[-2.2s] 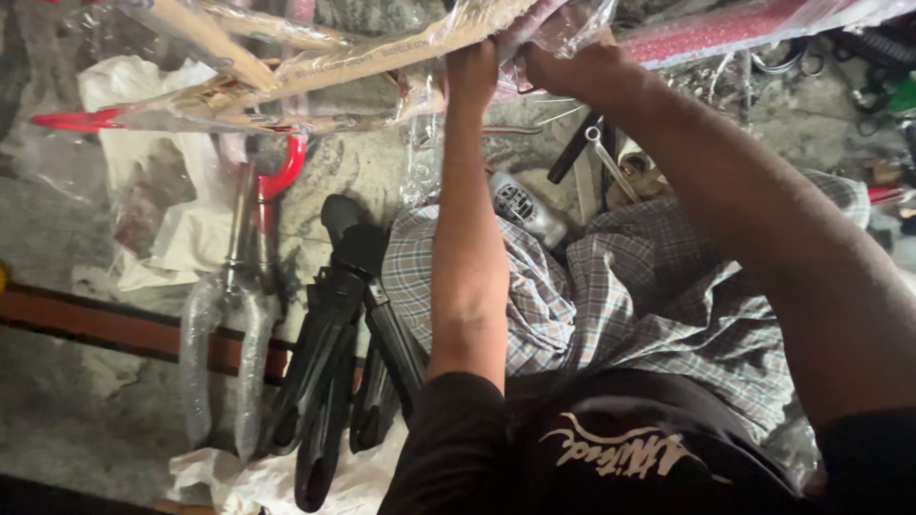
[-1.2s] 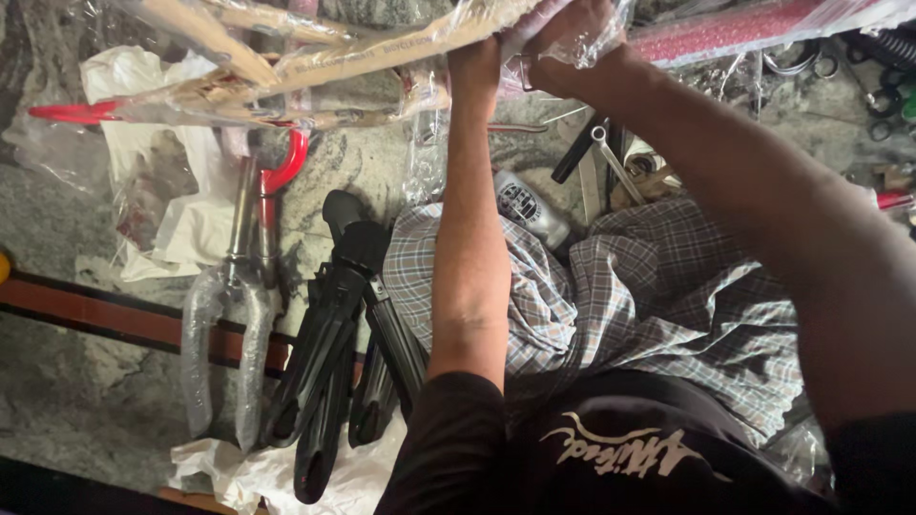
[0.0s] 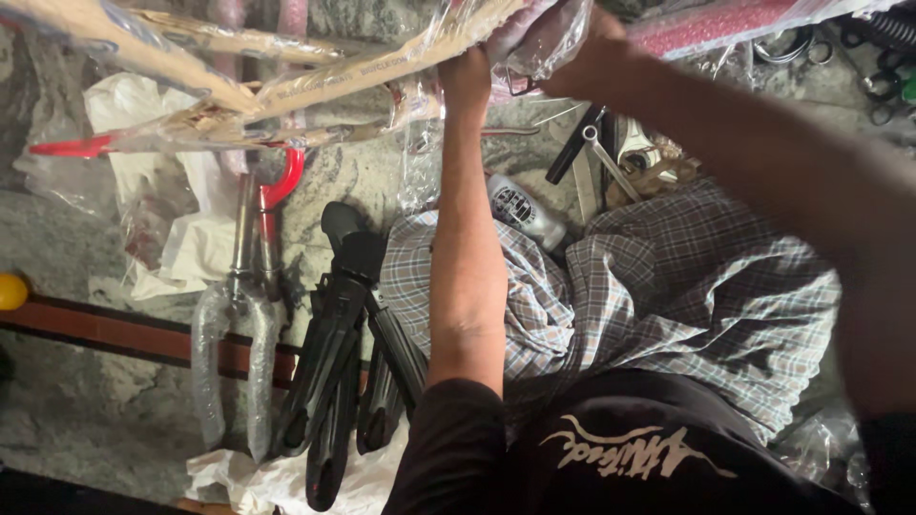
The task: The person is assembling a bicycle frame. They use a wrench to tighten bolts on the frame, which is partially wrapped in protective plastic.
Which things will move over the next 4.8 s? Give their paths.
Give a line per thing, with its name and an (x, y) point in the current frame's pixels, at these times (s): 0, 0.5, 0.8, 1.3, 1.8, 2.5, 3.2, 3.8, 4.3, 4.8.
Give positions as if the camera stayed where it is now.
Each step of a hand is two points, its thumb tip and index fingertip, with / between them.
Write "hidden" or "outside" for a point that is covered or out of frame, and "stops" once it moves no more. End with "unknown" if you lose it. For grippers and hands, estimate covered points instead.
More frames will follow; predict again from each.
right hand: (517, 75)/(502, 47) (532, 61)/(521, 45) (532, 46)/(530, 33) (507, 49)/(516, 22) (519, 84)/(517, 49) (520, 65)/(515, 44) (559, 68)/(539, 53) (548, 85)/(510, 63) (553, 74)/(529, 59) (536, 74)/(517, 62)

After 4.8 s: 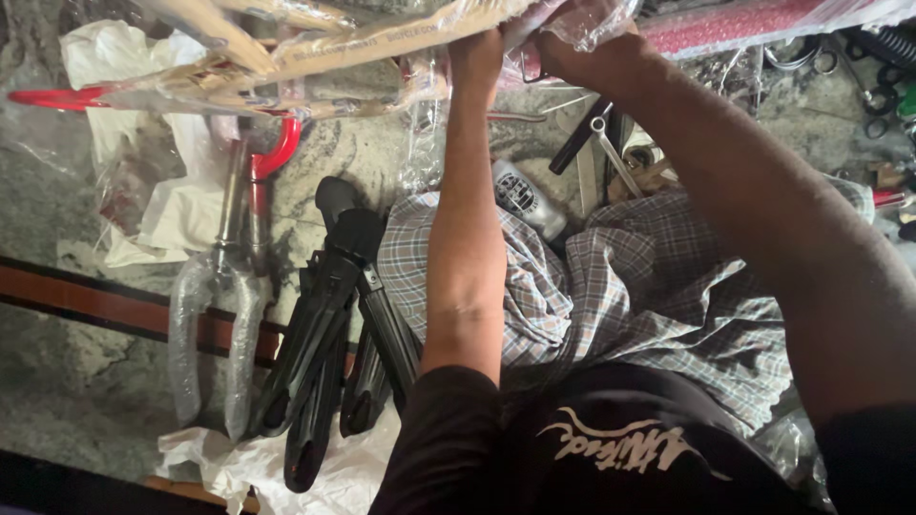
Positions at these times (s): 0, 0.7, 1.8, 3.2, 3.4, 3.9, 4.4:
red three-way Y wrench: hidden hidden hidden hidden hidden (656, 55) (624, 77)
black bottle cage: (531, 63) (541, 65) (531, 68) (547, 60) (547, 65) (556, 64) (546, 59)
left hand: (497, 22)/(494, 16) (498, 25)/(490, 15) (485, 35)/(484, 34) (480, 23)/(469, 20) (474, 21)/(464, 14) (537, 110)/(527, 115) (518, 81)/(517, 108)
right hand: (549, 63)/(531, 48) (558, 73)/(557, 37) (531, 53)/(527, 32) outside outside (669, 51)/(662, 30) (621, 88)/(611, 62)

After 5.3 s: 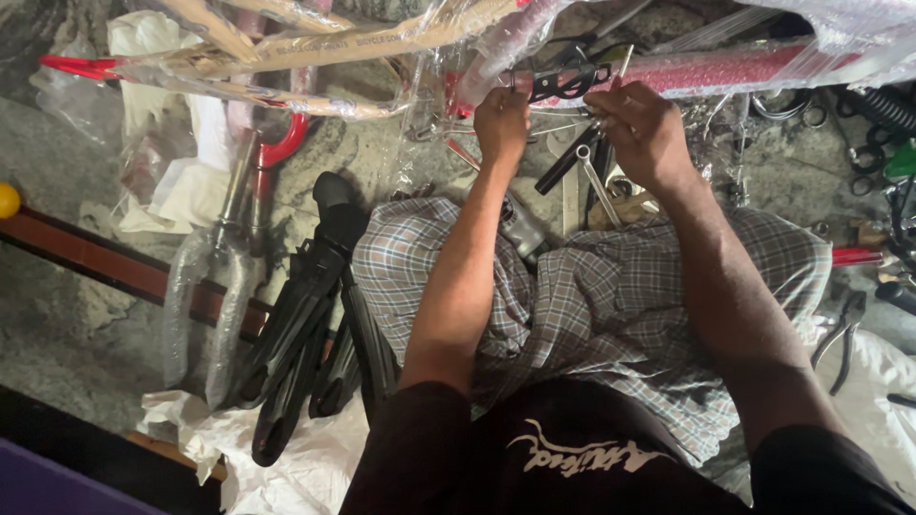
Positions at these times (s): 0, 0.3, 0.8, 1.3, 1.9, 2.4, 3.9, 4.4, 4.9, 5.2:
red three-way Y wrench: (613, 94) (619, 96) (617, 74) hidden hidden hidden hidden hidden hidden hidden
black bottle cage: (558, 77) (556, 77) (564, 80) (552, 81) (551, 83) (537, 89) (548, 85) (547, 84) (553, 89) (549, 91)
left hand: (522, 88)/(524, 107) (522, 85)/(527, 100) (524, 88)/(522, 95) (528, 82)/(531, 79) (527, 89)/(527, 72) (529, 88)/(532, 75) stops
right hand: (602, 112)/(591, 100) (602, 116)/(590, 105) (607, 69)/(620, 35) (556, 72)/(564, 55) (574, 71)/(573, 58) (550, 71)/(549, 58) (537, 81)/(547, 74) (559, 83)/(532, 58) (553, 82)/(539, 68) (550, 83)/(539, 70)

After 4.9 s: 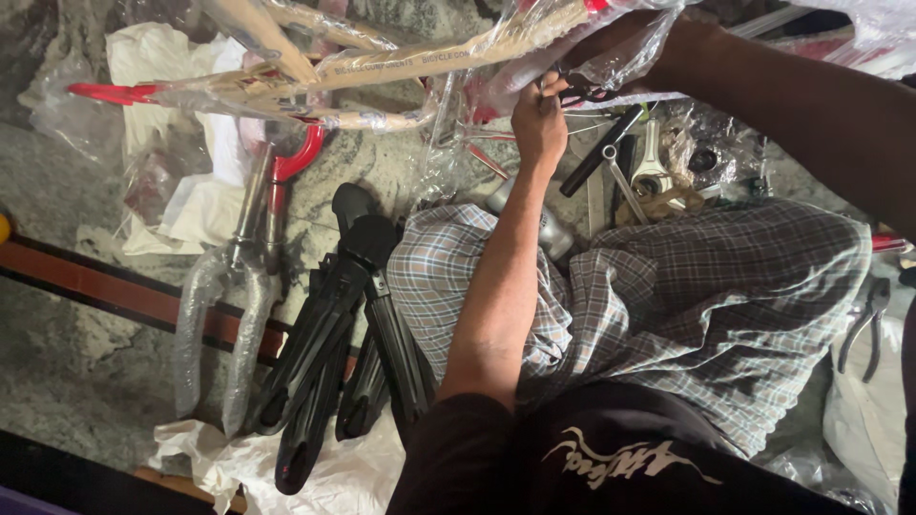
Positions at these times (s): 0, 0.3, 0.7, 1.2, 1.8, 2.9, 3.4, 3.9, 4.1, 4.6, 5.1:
black bottle cage: (575, 89) (572, 91) (558, 90) (568, 87) (567, 84) (564, 87) (564, 87) (559, 87) (580, 81) (565, 87) (555, 88)
right hand: (583, 81)/(567, 68) (580, 82)/(567, 70) (563, 84)/(555, 71) (563, 86)/(560, 80) (561, 81)/(557, 76) (564, 82)/(572, 45) (564, 82)/(568, 67) (570, 81)/(562, 69) (580, 81)/(567, 65) (565, 73)/(556, 48) (559, 77)/(554, 62)

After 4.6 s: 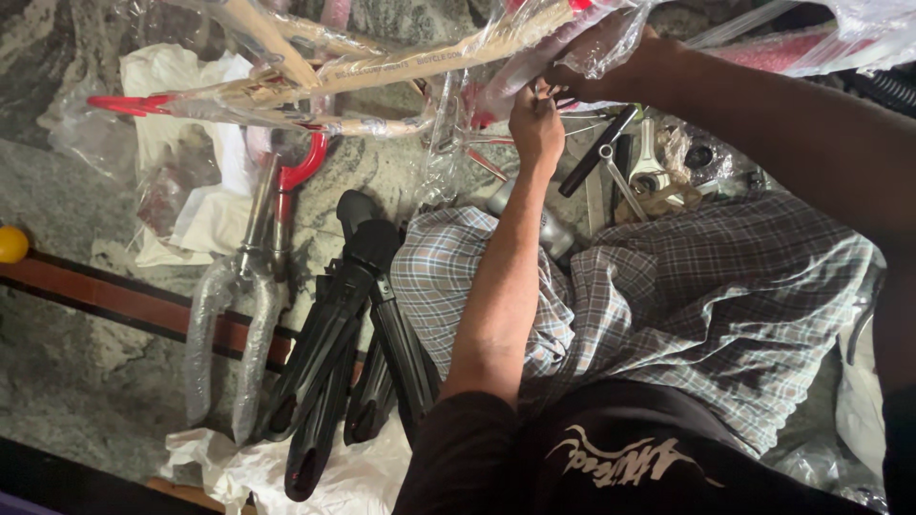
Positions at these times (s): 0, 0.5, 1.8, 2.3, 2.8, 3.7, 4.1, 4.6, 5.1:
black bottle cage: (560, 94) (549, 96) (556, 97) (545, 102) (543, 92) (567, 73) (561, 70) (589, 81) (588, 82)
left hand: (544, 87)/(547, 84) (542, 89)/(546, 74) (545, 86)/(549, 84) (548, 93)/(552, 87) (545, 82)/(545, 79) (586, 81)/(588, 58) (581, 102)/(586, 63) (606, 94)/(596, 74) (588, 67)/(578, 58)
right hand: (558, 80)/(548, 57) (552, 84)/(546, 70) (561, 93)/(547, 71) (567, 99)/(558, 85) (545, 87)/(533, 71) (616, 53)/(589, 52) (615, 56)/(592, 45) (604, 68)/(585, 63) (612, 42)/(623, 30)

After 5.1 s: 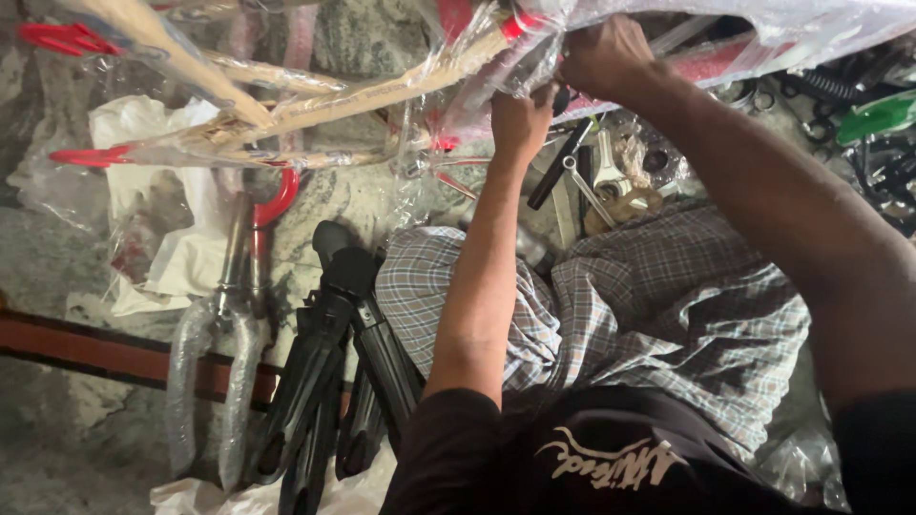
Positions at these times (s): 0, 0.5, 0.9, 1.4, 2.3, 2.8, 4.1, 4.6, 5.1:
black bottle cage: (555, 97) (567, 99) (571, 99) (572, 98) (573, 92) (565, 99) (561, 102) stops
left hand: (553, 83)/(543, 76) (562, 91)/(549, 60) (561, 94)/(552, 57) (558, 96)/(551, 53) (557, 93)/(554, 59) (556, 93)/(553, 60) (552, 96)/(547, 70) (556, 96)/(549, 68) (554, 99)/(549, 62)
right hand: (574, 58)/(584, 46) (581, 77)/(583, 70) (580, 92)/(568, 73) (601, 65)/(606, 58) (587, 82)/(582, 68) (571, 80)/(574, 58) (563, 90)/(556, 70) (572, 74)/(581, 70) (585, 81)/(570, 74)

